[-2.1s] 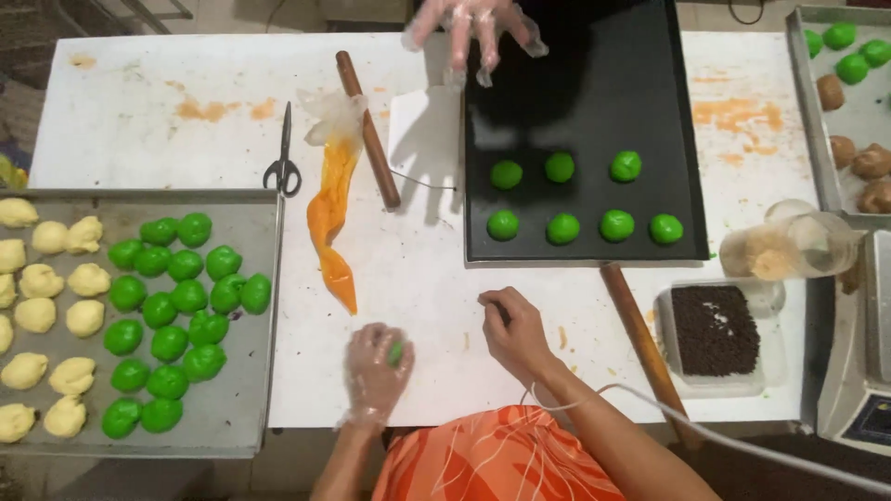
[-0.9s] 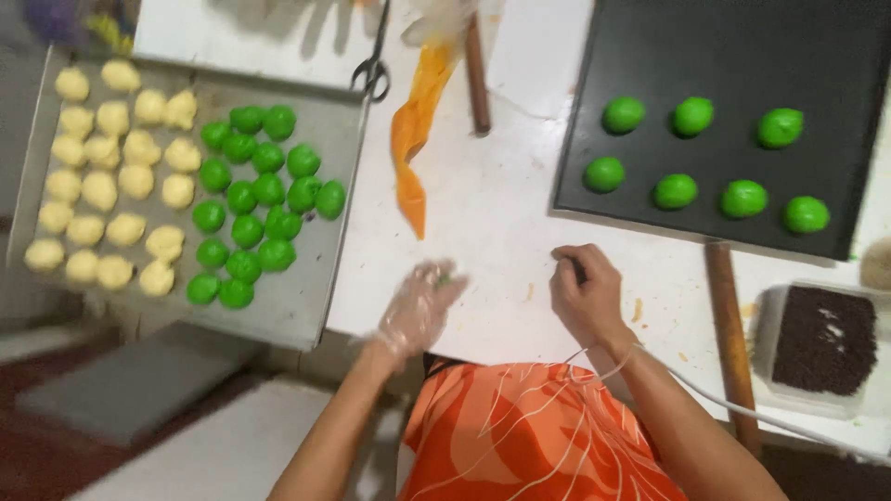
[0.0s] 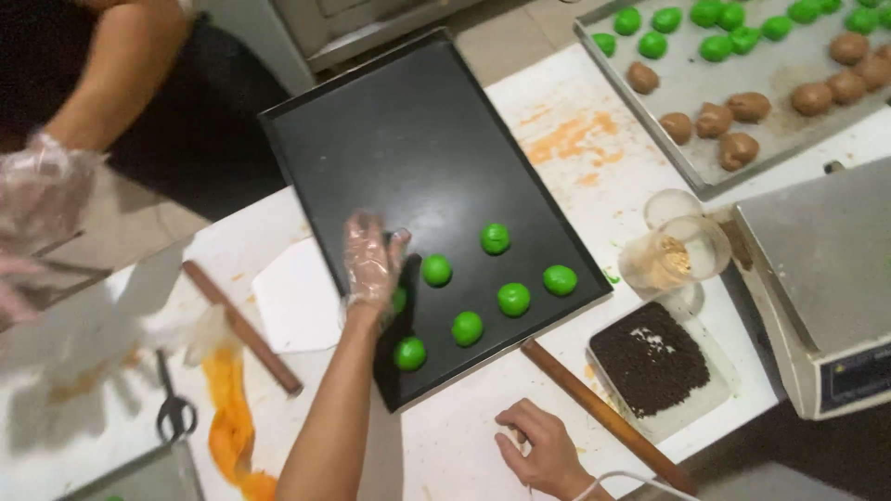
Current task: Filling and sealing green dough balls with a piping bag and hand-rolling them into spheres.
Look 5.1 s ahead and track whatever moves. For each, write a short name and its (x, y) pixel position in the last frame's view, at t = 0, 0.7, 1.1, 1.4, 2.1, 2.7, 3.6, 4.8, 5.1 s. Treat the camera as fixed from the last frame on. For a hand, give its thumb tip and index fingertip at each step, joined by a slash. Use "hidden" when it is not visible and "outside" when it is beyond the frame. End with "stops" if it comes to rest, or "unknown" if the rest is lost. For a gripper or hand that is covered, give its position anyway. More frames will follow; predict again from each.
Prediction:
green dough ball: (368, 374) (362, 248) stops
green dough ball: (494, 238) (464, 299) (398, 425) outside (355, 481) outside outside outside outside
left hand: (407, 239)/(386, 220) (446, 274)/(471, 274) (381, 437)/(388, 394) outside/(317, 488) (371, 463)/(350, 459) (372, 489)/(343, 465) outside outside (378, 495)/(390, 467)
right hand: (496, 430)/(496, 422) (496, 430)/(496, 422) (498, 436)/(491, 435) (498, 432)/(492, 428) (490, 429)/(487, 431) (376, 465)/(379, 448) outside (376, 500)/(351, 444) (483, 462)/(472, 423)

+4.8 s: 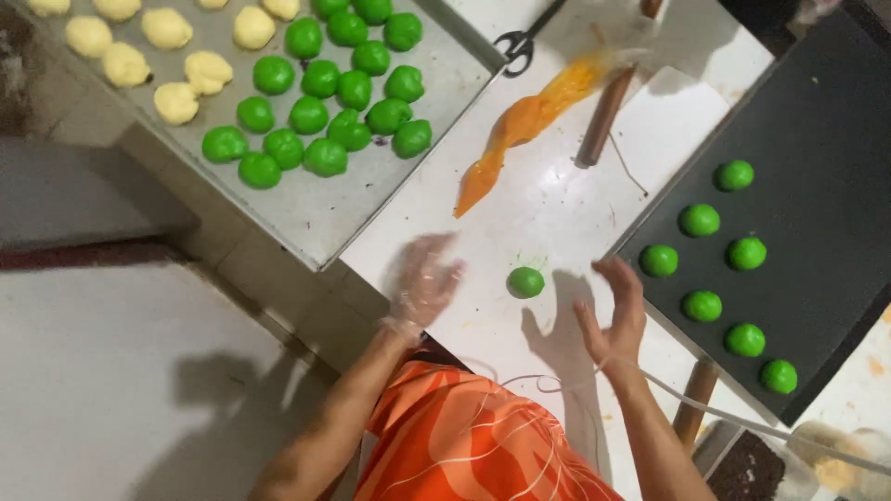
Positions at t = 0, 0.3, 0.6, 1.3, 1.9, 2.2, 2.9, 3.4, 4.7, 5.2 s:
green dough ball: (525, 283) (575, 292) (635, 304) (783, 293) (793, 290) stops
green dough ball: (412, 138) (412, 138) (412, 138) (412, 138) (412, 138) (412, 138) (412, 138) (407, 148) (537, 280) (514, 273)
left hand: (465, 265)/(457, 236) (520, 285)/(540, 285) (624, 323)/(643, 307) (746, 292)/(795, 294) (771, 330)/(830, 297) outside (408, 176)/(414, 159) (402, 148)/(405, 143) (542, 233)/(544, 264) (505, 256)/(515, 228)
right hand: (573, 300)/(613, 256) (617, 374)/(647, 352) (629, 380)/(653, 367) (636, 401)/(663, 390) (639, 398)/(664, 386) (643, 395)/(664, 386) (639, 380)/(639, 363) (607, 351)/(597, 368) (564, 323)/(557, 320) (568, 315)/(565, 288)

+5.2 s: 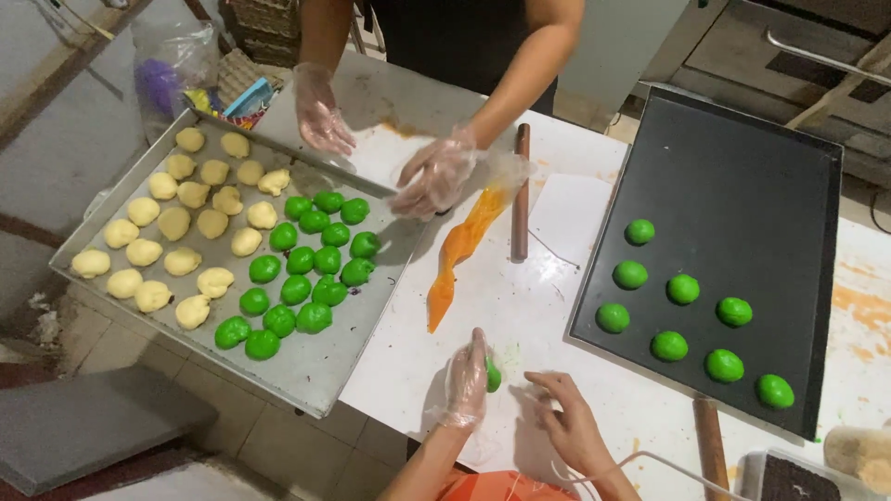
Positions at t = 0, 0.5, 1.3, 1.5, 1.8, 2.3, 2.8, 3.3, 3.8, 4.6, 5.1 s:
green dough ball: (491, 373) (507, 375) (522, 361) (508, 361) (492, 348) (455, 321) (401, 355) (458, 362) (461, 357) (456, 358) (504, 367)
orange piping bag: (462, 239) (462, 239) (462, 239) (462, 239) (462, 239) (462, 239) (465, 241) (480, 252) (481, 254) (468, 218) (468, 218)
left hand: (480, 359)/(476, 332) (486, 330)/(503, 357) (463, 338)/(487, 327) (512, 372)/(518, 353) (480, 338)/(498, 331) (472, 336)/(467, 316) (429, 364)/(407, 344) (484, 376)/(469, 356) (486, 370)/(472, 357) (489, 388)/(471, 342) (505, 402)/(497, 327)
right hand: (539, 397)/(530, 373) (516, 388)/(517, 364) (532, 376)/(532, 361) (493, 405)/(501, 366) (476, 412)/(504, 347) (482, 418)/(489, 363) (437, 270)/(453, 270) (478, 253)/(468, 284) (480, 254)/(472, 288) (480, 326)/(471, 325) (533, 355)/(521, 357)

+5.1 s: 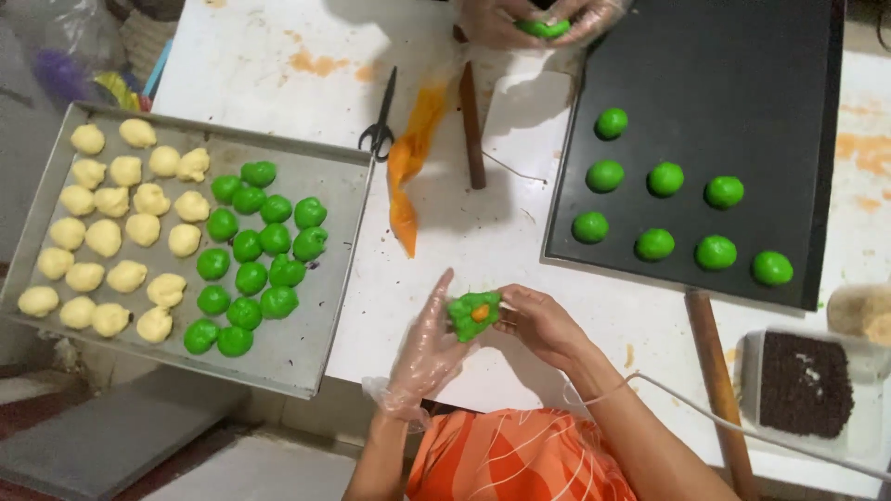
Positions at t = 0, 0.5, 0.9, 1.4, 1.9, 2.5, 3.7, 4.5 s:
green dough ball: (473, 313) (488, 301) (490, 289) (498, 322) (500, 312) (493, 296) (487, 302) (493, 324)
left hand: (476, 351)/(454, 276) (456, 310)/(452, 296) (477, 314)/(464, 278) (490, 328)/(486, 292) (473, 308)/(484, 296) (455, 298)/(460, 292) (488, 318)/(480, 280) (483, 335)/(501, 292)
right hand: (502, 293)/(491, 297) (522, 291)/(516, 284) (490, 323)/(494, 295) (523, 325)/(540, 274) (523, 326)/(514, 303) (532, 304)/(530, 290) (501, 319)/(509, 281) (502, 329)/(499, 319)

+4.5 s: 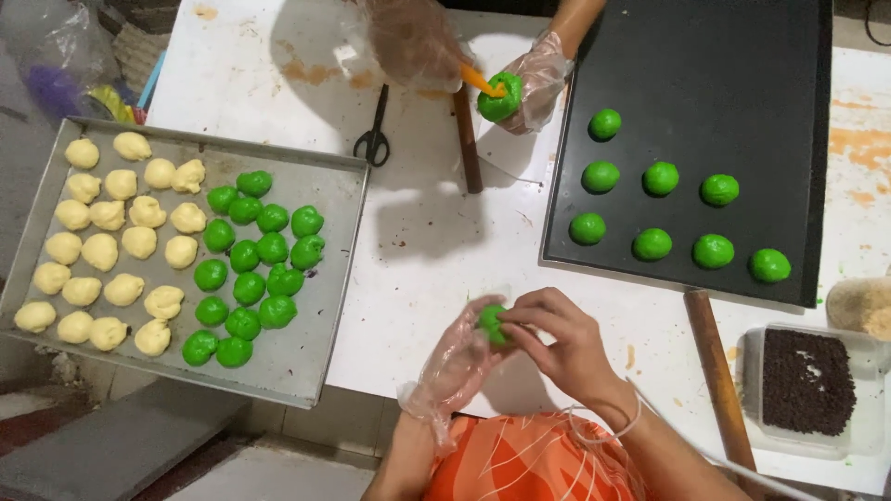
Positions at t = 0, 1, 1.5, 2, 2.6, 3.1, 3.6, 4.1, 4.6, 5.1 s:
green dough ball: (493, 324) (450, 292) (450, 292) (459, 297) (425, 300) (475, 301) (481, 310) (488, 329) (482, 295) (476, 328)
left hand: (483, 335)/(500, 292) (410, 294)/(357, 244) (385, 334)/(373, 319) (387, 331)/(376, 315) (384, 332)/(372, 317) (382, 332)/(370, 319) (425, 333)/(403, 310) (486, 342)/(489, 331) (491, 309)/(487, 297) (485, 335)/(485, 314)
right hand: (503, 328)/(499, 318) (550, 341)/(558, 305) (532, 306)/(542, 320) (453, 314)/(451, 281) (417, 334)/(415, 284) (459, 330)/(461, 282) (541, 282)/(540, 255) (612, 344)/(610, 326) (610, 333)/(612, 324) (611, 325)/(614, 315)

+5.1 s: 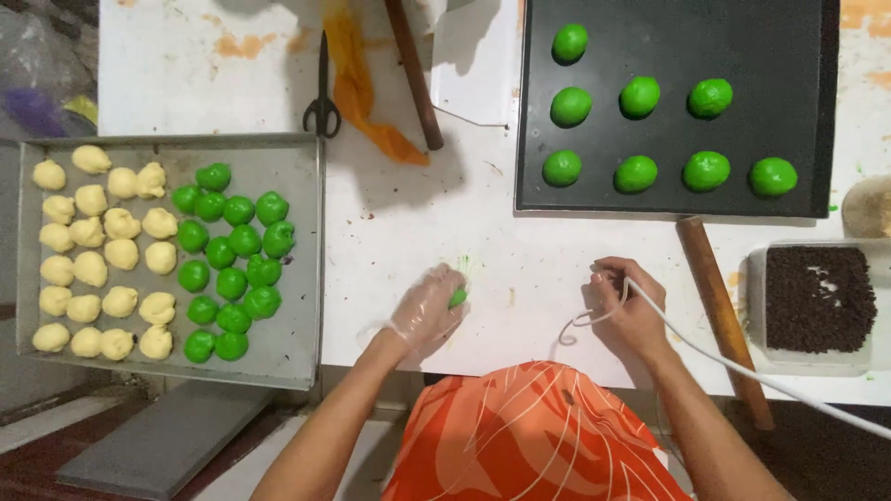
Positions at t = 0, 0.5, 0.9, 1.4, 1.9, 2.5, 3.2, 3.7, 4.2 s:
green dough ball: (455, 296) (455, 271) (501, 275) (639, 31) stops
green dough ball: (271, 207) (271, 207) (271, 207) (271, 207) (271, 207) (271, 207) (190, 157) (107, 107) (387, 234)
left hand: (466, 302)/(465, 279) (465, 286)/(462, 259) (507, 282)/(509, 251) (634, 73)/(636, 10) (644, 68)/outside (602, 122)/(610, 95) (264, 198)/(278, 185) (121, 102)/(100, 105) (363, 216)/(383, 211)
right hand: (598, 273)/(601, 262) (628, 260)/(620, 256) (622, 272)/(616, 272) (617, 266)/(623, 260) (612, 268)/(617, 261) (619, 260)/(616, 251) (509, 276)/(502, 274) (503, 272)/(516, 295) (533, 263)/(536, 248)

